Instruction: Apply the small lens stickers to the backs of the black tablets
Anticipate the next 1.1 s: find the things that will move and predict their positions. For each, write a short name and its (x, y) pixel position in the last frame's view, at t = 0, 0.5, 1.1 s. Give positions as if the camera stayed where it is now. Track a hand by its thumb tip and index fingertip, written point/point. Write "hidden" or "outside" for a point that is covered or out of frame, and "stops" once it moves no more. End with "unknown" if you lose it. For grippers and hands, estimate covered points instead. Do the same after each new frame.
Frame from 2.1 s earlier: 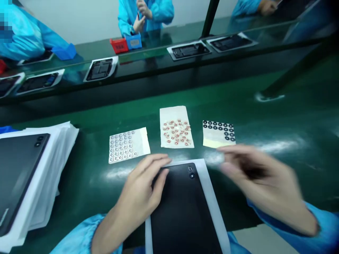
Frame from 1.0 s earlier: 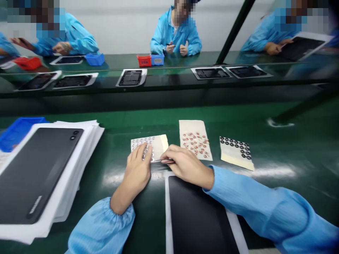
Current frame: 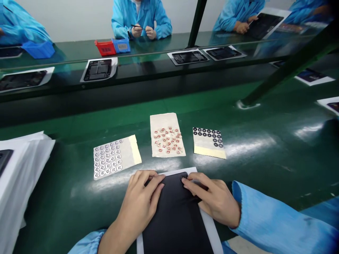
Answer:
black tweezers: (192, 200) (197, 200) (200, 176)
left hand: (160, 186)/(166, 177) (160, 185)/(166, 177) (159, 176)/(159, 179)
right hand: (201, 189)/(185, 182) (190, 185)/(180, 178) (195, 173)/(192, 173)

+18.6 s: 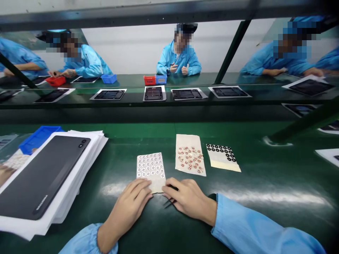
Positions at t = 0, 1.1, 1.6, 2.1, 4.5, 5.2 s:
black tablet on white liner: (45, 175) (45, 175) hidden hidden (186, 237) (190, 235)
sheet of white square stickers: (150, 171) (150, 171) (150, 159) (150, 148) stops
black tweezers: (169, 202) (172, 208) (237, 208) outside (209, 209) (203, 197)
left hand: (149, 195)/(151, 192) (143, 202)/(156, 186) unknown
right hand: (167, 193)/(163, 190) (170, 199)/(164, 186) (233, 197)/(226, 190) outside (216, 212)/(211, 207) (209, 200)/(210, 200)

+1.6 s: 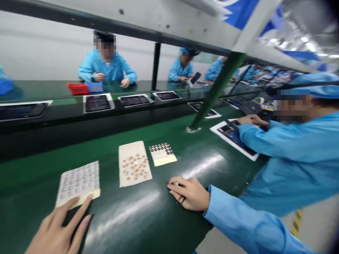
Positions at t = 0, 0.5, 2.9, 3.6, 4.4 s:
sheet of white square stickers: (85, 194) (83, 180) stops
black tweezers: (179, 200) (225, 153) (157, 218) (151, 208) (152, 207)
right hand: (175, 192)/(170, 188) (225, 152)/(225, 149) (162, 217)/(159, 214) (156, 209)/(158, 207) (159, 214)/(155, 206)

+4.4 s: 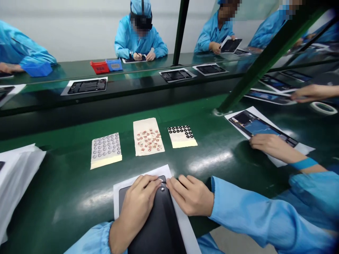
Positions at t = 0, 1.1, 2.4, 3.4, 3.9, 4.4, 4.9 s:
sheet of white square stickers: (106, 150) (106, 150) (106, 150) (104, 157) (104, 164) stops
sheet of black ring stickers: (182, 136) (178, 144) (188, 153) stops
black tweezers: (165, 183) (189, 164) (171, 207) (121, 181) (122, 163) (169, 178) (175, 202)
left hand: (157, 186)/(162, 181) (188, 151)/(189, 156) (143, 187)/(147, 186) (104, 168)/(114, 172) (112, 174)/(118, 169) (116, 179)/(118, 193) (138, 184)/(139, 186)
right hand: (173, 190)/(169, 183) (192, 160)/(190, 160) (169, 196)/(161, 191) (120, 173)/(122, 172) (119, 168)/(120, 171) (169, 178)/(168, 181) (170, 189)/(164, 183)

